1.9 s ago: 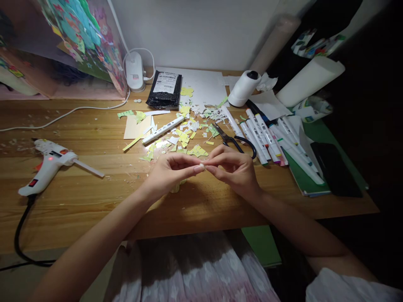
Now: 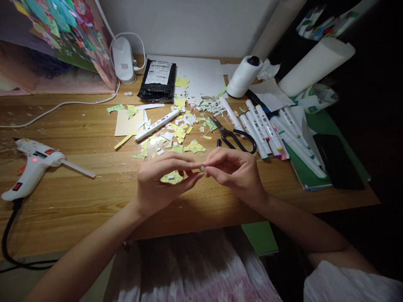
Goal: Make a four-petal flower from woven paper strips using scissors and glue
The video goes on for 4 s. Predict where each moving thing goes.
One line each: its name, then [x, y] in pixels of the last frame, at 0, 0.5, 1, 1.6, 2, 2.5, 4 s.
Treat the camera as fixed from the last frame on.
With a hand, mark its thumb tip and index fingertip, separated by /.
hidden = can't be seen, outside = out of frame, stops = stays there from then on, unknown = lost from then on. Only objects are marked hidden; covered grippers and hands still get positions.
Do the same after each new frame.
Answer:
small white adhesive dot: [202, 169] [202, 168] [202, 169] [203, 167] [191, 155] hidden [185, 194]
left hand: [199, 178]/[204, 168] [200, 179]/[204, 169] [202, 178]/[203, 169] [199, 178]/[204, 169] [191, 158]/[191, 150] [160, 186]/[164, 180] [183, 196]/[189, 173]
right hand: [204, 171]/[207, 169] [205, 171]/[209, 173] [206, 173]/[207, 172] [206, 169]/[208, 171] [207, 153]/[209, 155] [208, 147]/[207, 149] [197, 190]/[184, 193]

